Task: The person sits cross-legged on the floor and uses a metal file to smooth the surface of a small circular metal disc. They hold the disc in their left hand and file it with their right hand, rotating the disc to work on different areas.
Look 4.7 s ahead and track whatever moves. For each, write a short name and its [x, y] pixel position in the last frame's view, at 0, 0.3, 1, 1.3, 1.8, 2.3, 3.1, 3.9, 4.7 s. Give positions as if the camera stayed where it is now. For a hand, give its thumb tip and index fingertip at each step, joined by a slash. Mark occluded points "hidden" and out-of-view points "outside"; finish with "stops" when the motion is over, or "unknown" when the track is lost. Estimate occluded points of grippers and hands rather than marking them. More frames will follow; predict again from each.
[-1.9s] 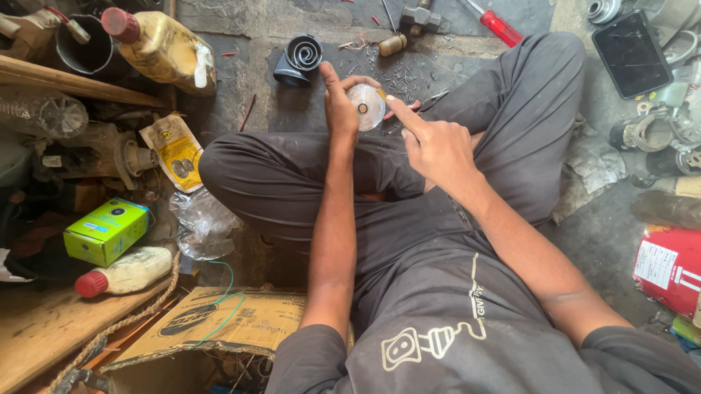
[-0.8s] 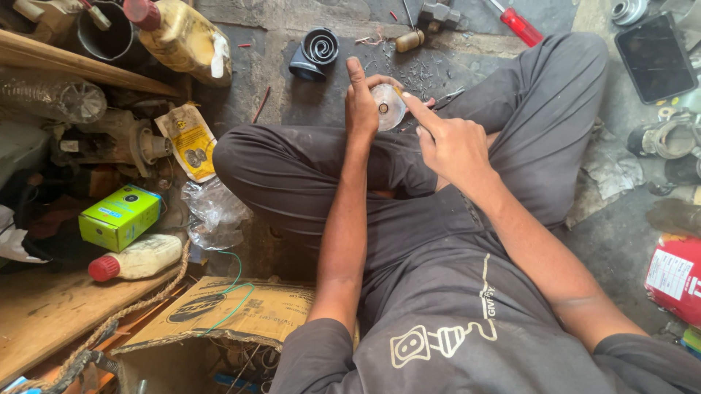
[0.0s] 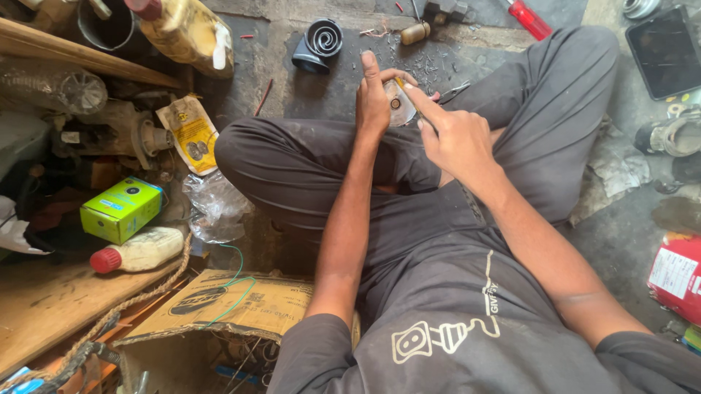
small round metal disc: [396, 103] [398, 102] [411, 79] [411, 78] [408, 78] [401, 73] [405, 77] [397, 74] [397, 67]
flat metal file with yellow tip: [441, 151] [442, 151] [439, 155] [441, 157] [434, 156] [433, 157] [431, 157] [435, 164] [437, 160]
left hand: [363, 59]/[410, 87] [359, 60]/[414, 82] [354, 66]/[406, 52] [355, 67]/[406, 52] [348, 67]/[402, 51] [344, 67]/[394, 52] [348, 72]/[396, 56] [340, 71]/[386, 49] [334, 65]/[385, 40]

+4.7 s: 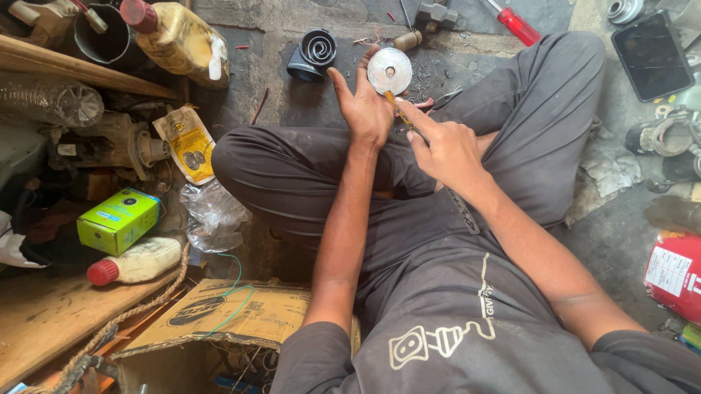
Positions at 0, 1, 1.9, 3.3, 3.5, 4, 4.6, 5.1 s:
small round metal disc: [390, 71] [391, 75] [400, 79] [404, 81] [407, 82] [398, 78] [407, 80] [409, 80]
left hand: [327, 71]/[377, 46] [327, 72]/[380, 46] [335, 72]/[390, 50] [343, 77]/[394, 56] [347, 77]/[397, 56] [342, 77]/[387, 55] [347, 78]/[392, 54] [353, 78]/[400, 57]
right hand: [411, 135]/[399, 98] [414, 136]/[402, 97] [414, 131]/[405, 93] [413, 131]/[409, 89] [410, 126]/[407, 82] [410, 132]/[409, 89] stops

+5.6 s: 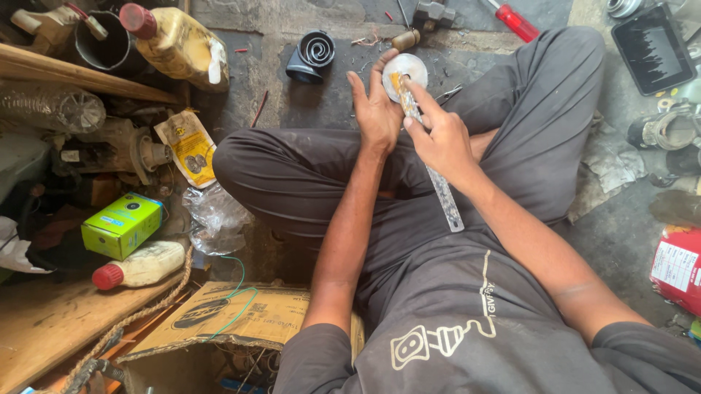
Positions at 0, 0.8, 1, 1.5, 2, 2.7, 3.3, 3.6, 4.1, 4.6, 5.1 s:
small round metal disc: [405, 78] [379, 90] [377, 92] [366, 82] [373, 86] [377, 92] [385, 92] stops
flat metal file with yellow tip: [426, 153] [446, 152] [442, 153] [447, 150] [441, 156] [444, 158] [444, 153] [444, 152] stops
left hand: [345, 74]/[392, 51] [396, 73]/[380, 66] [389, 69]/[379, 68] [375, 60]/[365, 60] [387, 66]/[372, 62] [378, 63]/[378, 66] [391, 70]/[386, 67] [395, 75]/[388, 68] [390, 69]/[386, 70] stops
right hand: [410, 122]/[411, 80] [422, 123]/[421, 80] [422, 125]/[418, 86] [429, 124]/[431, 83] [418, 127]/[417, 87] [421, 127]/[421, 87] [420, 125]/[422, 84] stops

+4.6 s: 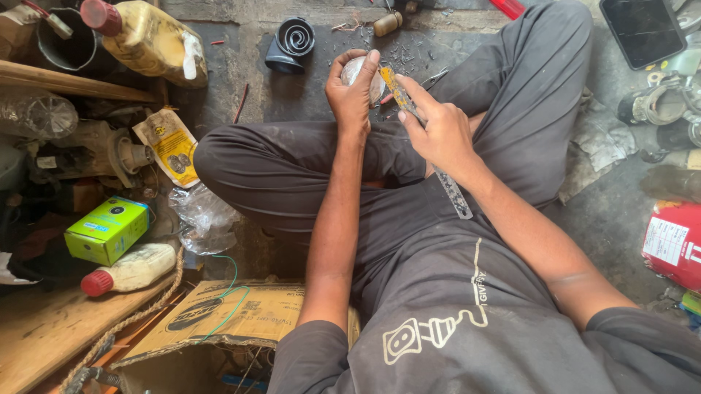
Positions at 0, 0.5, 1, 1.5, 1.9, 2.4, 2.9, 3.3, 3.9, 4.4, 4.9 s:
small round metal disc: [363, 80] [368, 81] [365, 81] [372, 82] [417, 84] [423, 85] [421, 89] stops
flat metal file with yellow tip: [426, 142] [424, 138] [426, 141] [429, 137] [470, 148] [476, 152] [468, 151] stops
left hand: [373, 55]/[362, 55] [370, 57]/[366, 58] [364, 56]/[363, 55] [379, 57]/[376, 58] [431, 84]/[423, 62] [435, 82]/[432, 64] [426, 66]/[434, 71] [423, 64]/[431, 70] [424, 65]/[431, 71] stops
right hand: [402, 115]/[401, 72] [401, 110]/[399, 70] [403, 111]/[401, 69] [409, 109]/[405, 66] [450, 113]/[453, 72] [459, 118]/[460, 81] [452, 118]/[452, 82] [446, 116]/[443, 81] stops

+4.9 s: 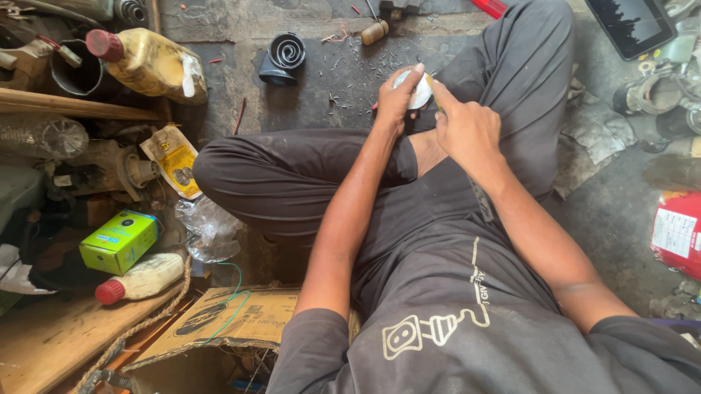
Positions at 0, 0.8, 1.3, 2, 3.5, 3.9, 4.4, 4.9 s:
left hand: [420, 68]/[423, 70] [401, 65]/[419, 70] [401, 67]/[418, 73] [423, 70]/[417, 67] [414, 66]/[416, 69] stops

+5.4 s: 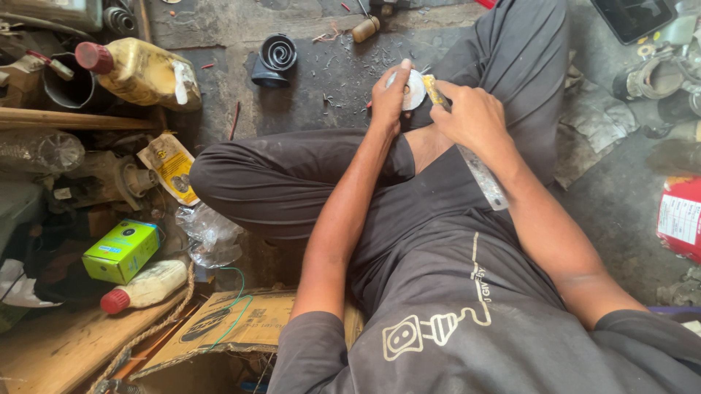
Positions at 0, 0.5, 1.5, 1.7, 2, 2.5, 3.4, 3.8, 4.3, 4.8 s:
small round metal disc: [405, 90] [408, 91] [406, 88] [408, 90] [403, 94] [406, 90] [408, 91] [409, 91] [407, 90] [418, 96]
flat metal file with yellow tip: [463, 142] [469, 139] [480, 138] [488, 134] [505, 119] [476, 147] [469, 140] [465, 142] [466, 147] [482, 148]
left hand: [408, 63]/[416, 69] [406, 64]/[417, 72] [423, 70]/[414, 66] [421, 69]/[417, 70] [404, 65]/[410, 71] [407, 66]/[406, 69] [415, 64]/[421, 70] [416, 64]/[420, 70] [413, 63]/[418, 67] [419, 71]/[432, 69]
right hand: [441, 108]/[437, 80] [440, 107]/[438, 87] [445, 109]/[436, 81] [463, 100]/[452, 76] [483, 82]/[466, 66] [439, 99]/[434, 78] [435, 90]/[432, 74] [435, 93]/[433, 76] [432, 94]/[430, 74] [445, 95]/[446, 80]

